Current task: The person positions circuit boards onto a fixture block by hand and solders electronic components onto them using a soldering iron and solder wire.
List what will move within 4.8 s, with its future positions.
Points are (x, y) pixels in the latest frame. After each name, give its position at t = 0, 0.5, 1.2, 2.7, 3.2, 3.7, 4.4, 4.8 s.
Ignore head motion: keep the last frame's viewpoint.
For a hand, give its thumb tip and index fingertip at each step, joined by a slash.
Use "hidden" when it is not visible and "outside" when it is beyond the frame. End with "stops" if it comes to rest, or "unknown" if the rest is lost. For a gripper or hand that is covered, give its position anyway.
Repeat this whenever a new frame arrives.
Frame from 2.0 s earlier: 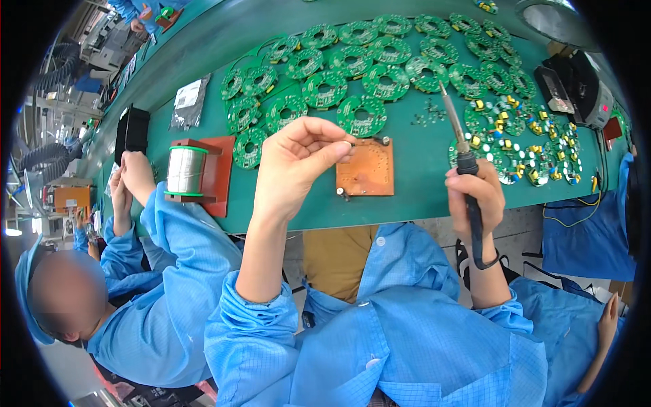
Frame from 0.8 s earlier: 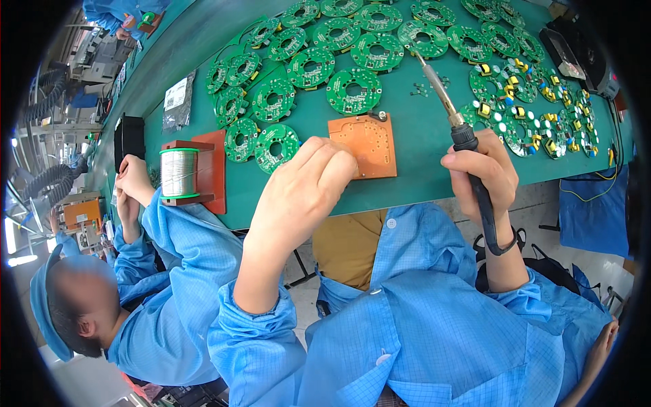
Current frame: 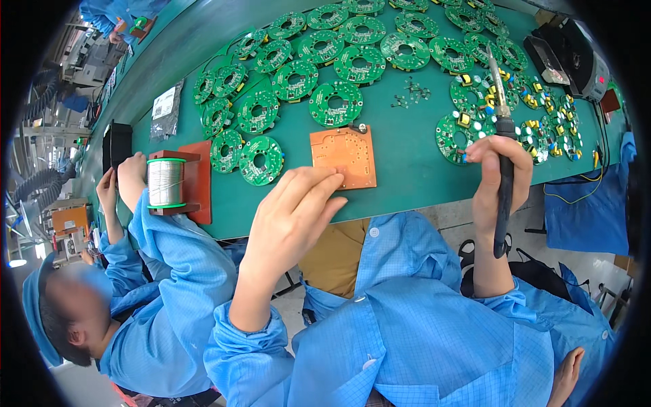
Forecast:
soldering iron: (505, 127) (481, 103) (387, 92) (375, 114) (373, 116) (367, 116) (351, 123) (363, 95)
round green circuit board with components: (460, 138) (458, 137) (354, 161) (337, 159) (338, 159) (339, 158) (343, 159) (344, 160)
left hand: (336, 201)/(339, 180) (333, 200)/(330, 173) (334, 148)/(340, 120) (326, 174)/(315, 147) (326, 173)/(316, 148) (326, 167)/(323, 138) (340, 191)/(331, 186) (359, 188)/(344, 155)
right hand: (488, 155)/(494, 136) (469, 125)/(467, 104) (379, 132)/(374, 113) (367, 160)/(360, 135) (368, 163)/(357, 138) (369, 156)/(352, 137) (364, 162)/(345, 143) (361, 139)/(355, 121)

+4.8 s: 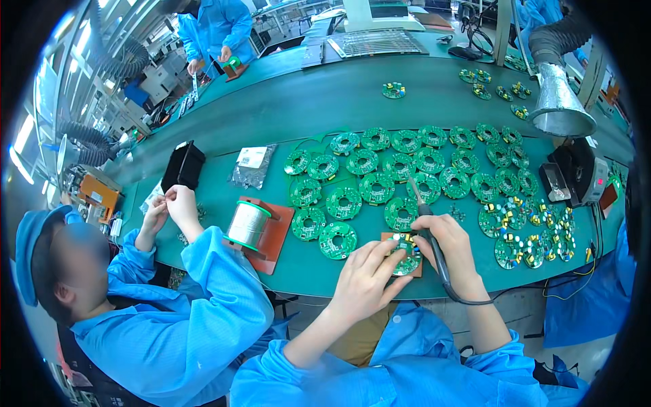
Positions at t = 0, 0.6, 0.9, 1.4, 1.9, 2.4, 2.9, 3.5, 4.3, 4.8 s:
soldering iron: (424, 212) (416, 210) (427, 207) (441, 163) (574, 215) (537, 202) (598, 177) (601, 216) (458, 259) (444, 262)
solder wire strand: hidden hidden hidden hidden (321, 319) (324, 315) (330, 304) (337, 293) (374, 271) (370, 274)
left hand: (403, 277)/(401, 251) (407, 275)/(404, 250) (401, 298)/(405, 275) (358, 311)/(355, 291) (378, 335)/(383, 329) (382, 324)/(386, 319) (359, 304)/(363, 297) (342, 297)/(342, 293) (370, 269)/(365, 270) (378, 271)/(371, 274)
right hand: (415, 242)/(416, 228) (415, 236)/(415, 227) (419, 233)/(419, 221) (434, 193)/(431, 176) (564, 220)/(572, 206) (532, 206)/(534, 190) (586, 177)/(596, 166) (593, 214)/(601, 208) (468, 258)/(458, 252) (455, 256)/(446, 255)

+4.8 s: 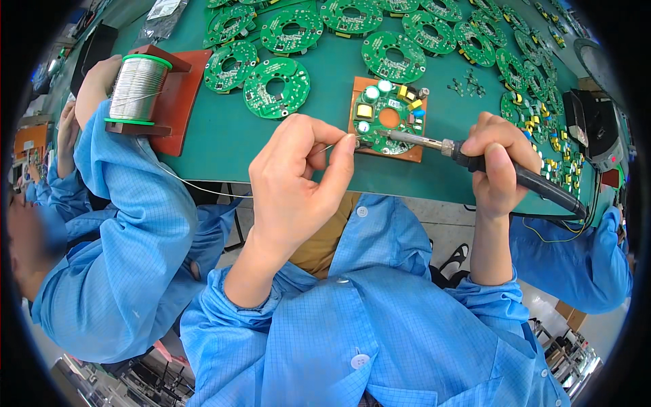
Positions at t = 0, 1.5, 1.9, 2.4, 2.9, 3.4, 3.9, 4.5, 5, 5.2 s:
soldering iron: (466, 154) (461, 151) (459, 150) (474, 149) (576, 170) (572, 165) (472, 172) (465, 170) (505, 127) (485, 79)
solder wire strand: (332, 147) (337, 150) (333, 150) (328, 150) (321, 159) (323, 167) (325, 176) (338, 170) (349, 193) hidden
right hand: (489, 151)/(468, 142) (480, 154)/(460, 146) (477, 152)/(459, 144) (495, 155)/(473, 143) (586, 181)/(575, 166) (582, 163)/(573, 152) (490, 176)/(474, 164) (480, 173)/(467, 163) (511, 166)/(511, 120) (466, 110)/(468, 92)

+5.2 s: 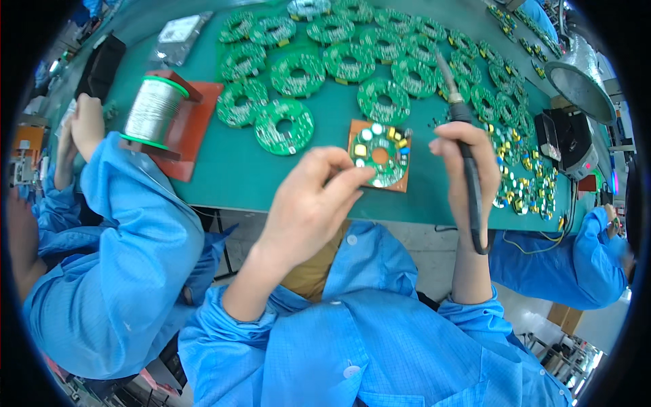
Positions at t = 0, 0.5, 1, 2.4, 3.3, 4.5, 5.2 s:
soldering iron: (460, 117) (431, 104) (448, 126) (449, 129) (476, 148) (517, 175) (522, 188)
round green circuit board with components: (379, 155) (379, 159) (386, 153) (226, 28) hidden hidden hidden
small dark electronic component: hidden hidden hidden hidden (357, 58) (387, 110) (370, 172)
left hand: (354, 195)/(361, 176) (375, 187)/(362, 155) (363, 154)/(367, 133) (220, 50)/(202, 30) (339, 64)/(337, 55) (376, 114)/(377, 106) (359, 167)/(360, 160)
right hand: (443, 145)/(445, 129) (407, 138)/(417, 117) (422, 157)/(434, 139) (426, 158)/(432, 140) (447, 168)/(456, 155) (493, 184)/(504, 174) (501, 198)/(510, 187)

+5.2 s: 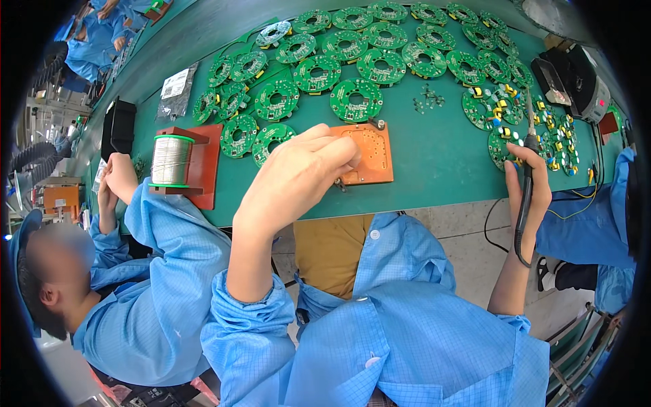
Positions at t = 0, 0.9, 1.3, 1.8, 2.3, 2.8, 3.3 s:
soldering iron: (531, 146) (535, 128) (451, 90) (402, 91) (403, 102) (397, 109) (398, 112)
round green circuit board with components: (505, 148) (507, 153) (421, 152) (357, 150) stops
left hand: (345, 167)/(342, 161) (345, 188)/(348, 167) (372, 144)/(367, 129) (341, 152)/(326, 140) (346, 177)/(332, 131) (343, 173)/(336, 134) (345, 171)/(340, 133)
right hand: (512, 162)/(517, 148) (520, 146)/(526, 132) (438, 132)/(437, 112) (386, 138)/(390, 109) (387, 151)/(391, 123) (384, 155)/(383, 131) (388, 158)/(383, 134)

